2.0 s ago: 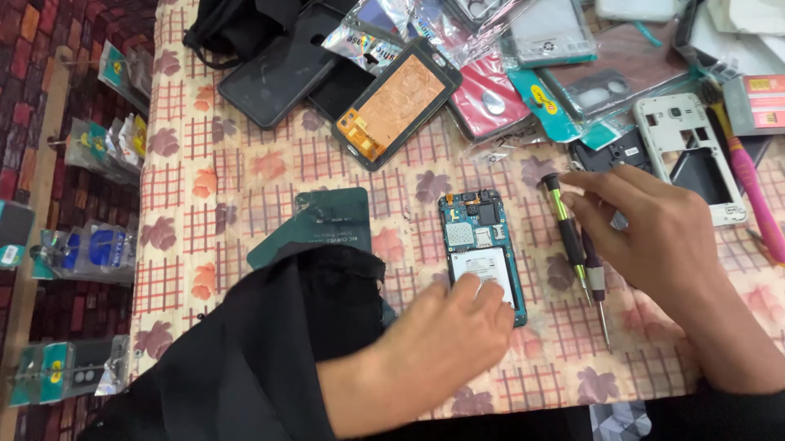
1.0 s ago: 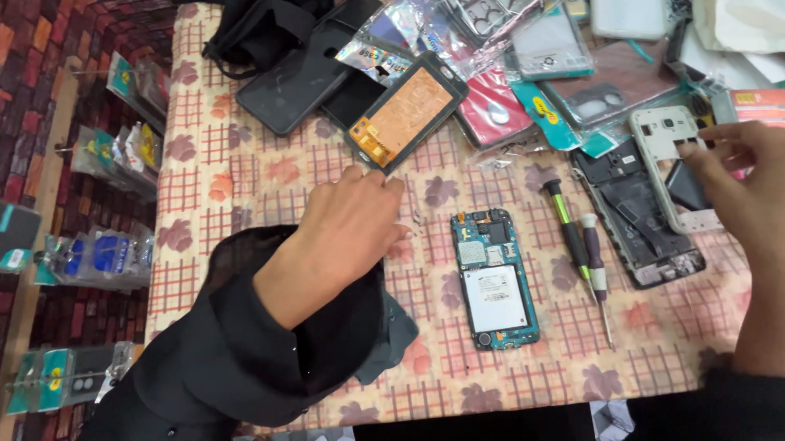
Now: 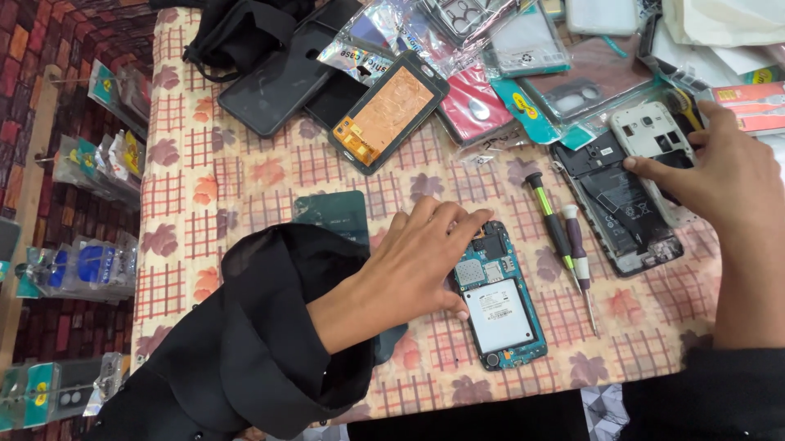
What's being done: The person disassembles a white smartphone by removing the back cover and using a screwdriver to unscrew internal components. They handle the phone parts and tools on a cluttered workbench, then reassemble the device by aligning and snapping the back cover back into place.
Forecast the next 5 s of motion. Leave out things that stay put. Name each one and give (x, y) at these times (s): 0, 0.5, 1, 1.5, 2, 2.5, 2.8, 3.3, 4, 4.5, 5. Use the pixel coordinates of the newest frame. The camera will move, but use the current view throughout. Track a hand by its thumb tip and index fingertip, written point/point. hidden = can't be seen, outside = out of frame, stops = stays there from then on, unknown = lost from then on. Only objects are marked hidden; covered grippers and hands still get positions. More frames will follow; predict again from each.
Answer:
phone body with blue circuit board: (498, 296) (507, 292) (488, 295) (470, 281) (485, 301) (493, 306) (493, 308) (490, 319) (465, 279) (466, 270) (475, 289)
white phone back frame: (659, 157) (675, 146) (670, 159) (617, 200) (466, 282) (473, 288) (475, 290) (473, 302) (462, 256) (463, 247) (472, 262)
left hand: (462, 320)/(486, 210) (484, 276)/(498, 220) (459, 263)/(465, 231) (435, 251)/(447, 235) (452, 277)/(463, 245) (459, 295)/(467, 250) (459, 292)/(464, 270) (456, 295)/(461, 272) (445, 274)/(445, 272) (439, 264)/(449, 276) (454, 291)/(456, 284)
right hand: (630, 172)/(709, 116) (653, 159)/(703, 117) (637, 172)/(710, 109) (617, 198)/(606, 190) (495, 253)/(488, 216) (522, 265)/(505, 247) (528, 263)/(511, 264) (522, 274)/(514, 281) (490, 304)/(482, 266) (498, 290)/(486, 267) (494, 299)/(482, 278)

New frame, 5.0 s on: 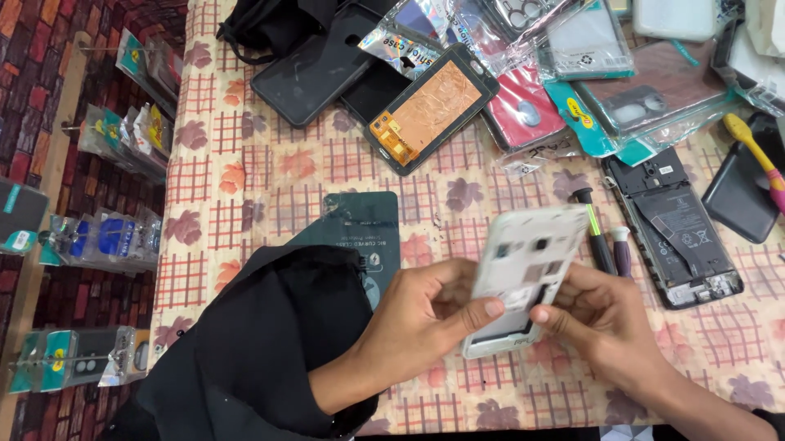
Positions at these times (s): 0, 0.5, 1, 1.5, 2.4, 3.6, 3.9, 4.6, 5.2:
phone body with blue circuit board: (513, 304) (489, 324) (492, 333) (496, 366) (492, 381) (495, 313) (510, 327) (711, 154) (500, 292)
white phone back frame: (524, 281) (493, 307) (497, 315) (498, 348) (501, 351) (514, 294) (531, 308) (724, 138) (502, 276)
left hand: (497, 307)/(496, 298) (488, 300)/(479, 285) (485, 302)/(487, 272) (493, 336)/(482, 321) (506, 357)/(488, 339) (486, 334)/(499, 322) (459, 320)/(470, 311) (421, 223)/(416, 197) (473, 294)/(483, 275)
right hand: (530, 316)/(517, 291) (530, 294)/(520, 267) (525, 291)/(516, 276) (540, 316)/(524, 309) (522, 290)/(499, 270) (584, 384)/(562, 371) (585, 372)/(574, 362) (782, 140)/(739, 105) (568, 232)/(539, 229)

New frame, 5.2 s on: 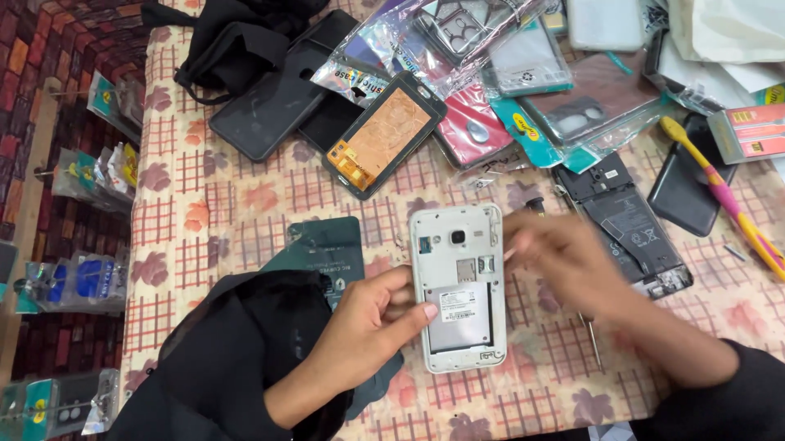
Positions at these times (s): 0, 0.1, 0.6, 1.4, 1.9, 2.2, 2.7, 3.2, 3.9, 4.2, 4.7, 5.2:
phone body with blue circuit board: (459, 304) (461, 305) (472, 342) (479, 326) (497, 270) (529, 249) (512, 303) (509, 293) (509, 289) (509, 286) (515, 287) (524, 282)
white phone back frame: (459, 288) (460, 292) (473, 329) (488, 307) (499, 253) (538, 232) (502, 286) (502, 275) (504, 272) (503, 268) (517, 269) (526, 264)
copper-backed display panel: (385, 135) (385, 135) (385, 135) (385, 135) (374, 136) (363, 139) (444, 291) (455, 287) (459, 285) (460, 285) (466, 294) (478, 296)
left hand: (432, 308)/(442, 288) (434, 312)/(445, 292) (449, 349)/(457, 329) (448, 337)/(445, 326) (346, 162)/(313, 144) (327, 137)/(319, 134) (449, 243)/(458, 243) (422, 244)/(455, 203) (455, 265)/(471, 206) (456, 267)/(473, 209) (462, 273)/(456, 251) (460, 285)/(457, 262)
right hand: (518, 239)/(494, 238) (578, 174)/(559, 179) (608, 151)/(614, 138) (511, 308)/(493, 270) (515, 246)/(514, 174) (560, 222)/(558, 167) (527, 266)/(508, 227) (537, 252)/(519, 221) (535, 252)/(520, 217) (539, 246)/(524, 214) (550, 239)/(531, 215) (550, 228)/(529, 210)

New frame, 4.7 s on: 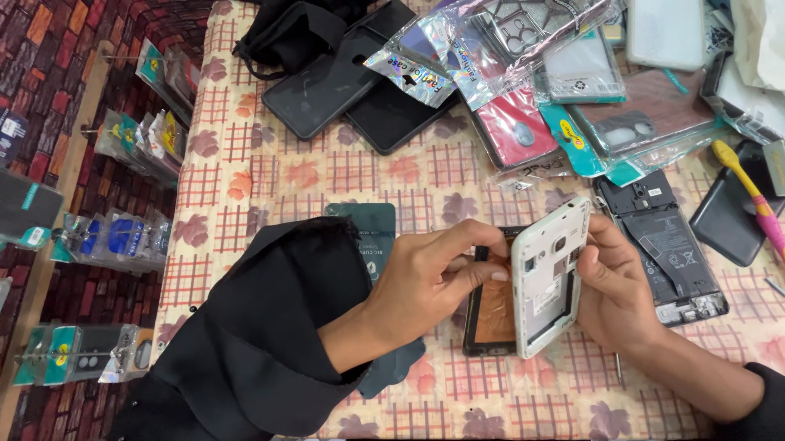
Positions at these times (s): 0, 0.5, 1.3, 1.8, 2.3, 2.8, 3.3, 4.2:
phone body with blue circuit board: (546, 294) (556, 290) (550, 304) (544, 310) (546, 308) (528, 305) (508, 307) (506, 318)
white phone back frame: (549, 277) (560, 273) (548, 288) (540, 292) (543, 291) (527, 286) (514, 289) (516, 300)
copper-backed display panel: (497, 294) (508, 298) (512, 313) (504, 315) (505, 313) (483, 302) (469, 294) (461, 318)
left hand: (501, 270)/(499, 247) (499, 281)/(498, 259) (491, 283)/(494, 270) (493, 280)/(494, 268) (494, 281)/(502, 266) (479, 264)/(484, 249) (474, 257)/(476, 244) (479, 266)/(469, 225)
right hand: (590, 250)/(571, 224) (590, 240)/(570, 220) (577, 261)/(568, 228) (569, 268)/(577, 225) (571, 269)/(592, 228) (536, 284)/(566, 230) (524, 288)/(550, 220) (525, 302)/(567, 232)

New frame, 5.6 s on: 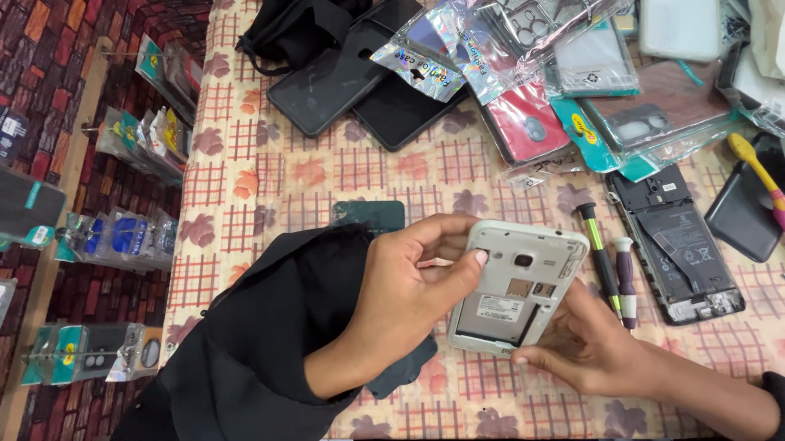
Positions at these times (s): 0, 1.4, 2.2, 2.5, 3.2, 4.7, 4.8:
phone body with blue circuit board: (500, 307) (494, 310) (495, 314) (498, 311) (496, 330) (506, 308) (507, 311)
white phone back frame: (514, 288) (506, 290) (506, 294) (509, 293) (507, 310) (518, 289) (521, 292)
left hand: (481, 261)/(487, 233) (468, 258)/(480, 227) (467, 262)/(480, 229) (471, 266)/(492, 222) (474, 274)/(478, 239) (486, 273)/(497, 254) (486, 279)/(495, 262)
right hand: (524, 355)/(517, 281) (524, 337)/(516, 274) (529, 344)/(524, 271) (531, 337)/(533, 262) (539, 360)/(537, 273) (568, 275)/(553, 228) (566, 269)/(551, 246)

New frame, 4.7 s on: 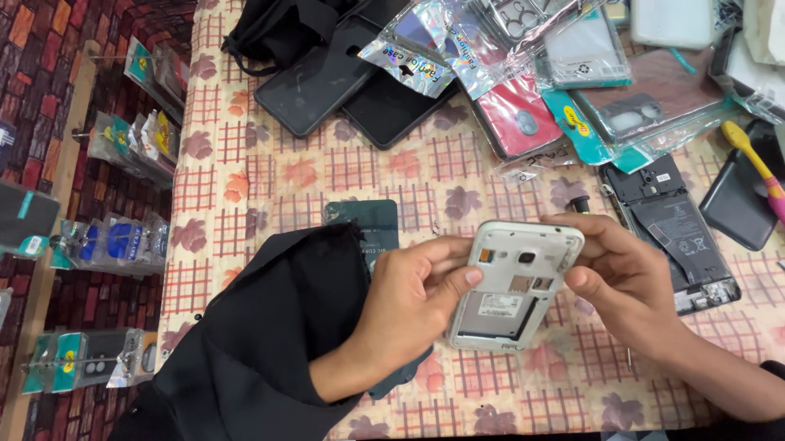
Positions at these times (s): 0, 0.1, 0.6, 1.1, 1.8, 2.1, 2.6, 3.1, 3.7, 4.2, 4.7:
phone body with blue circuit board: (500, 305) (502, 308) (500, 306) (503, 321) (504, 323) (502, 325) (508, 329) hidden hidden hidden (534, 253)
white phone back frame: (513, 285) (515, 288) (512, 286) (516, 302) (521, 304) (518, 306) (522, 313) (562, 371) (565, 414) (587, 343) (548, 235)
copper-backed display panel: hidden (529, 229) (525, 240) (520, 253) (526, 258) (527, 261) (520, 291) (511, 329) (506, 349) (575, 330) hidden
left hand: (479, 271)/(491, 250) (479, 276)/(489, 259) (484, 260)/(496, 245) (479, 287)/(478, 277) (482, 295)/(481, 274) (492, 293)/(496, 279) (492, 304)/(490, 286) (519, 388)/(512, 365) (514, 388)/(509, 398) (532, 365)/(523, 321) (508, 303)/(513, 272)
right hand: (563, 270)/(547, 222) (561, 264)/(547, 241) (555, 250)/(552, 248) (548, 290)/(549, 268) (555, 291)/(553, 270) (562, 291)/(549, 270) (551, 294)/(545, 275) (566, 355)/(550, 334) (562, 407)/(555, 390) (621, 342)/(608, 309) (542, 276)/(537, 238)

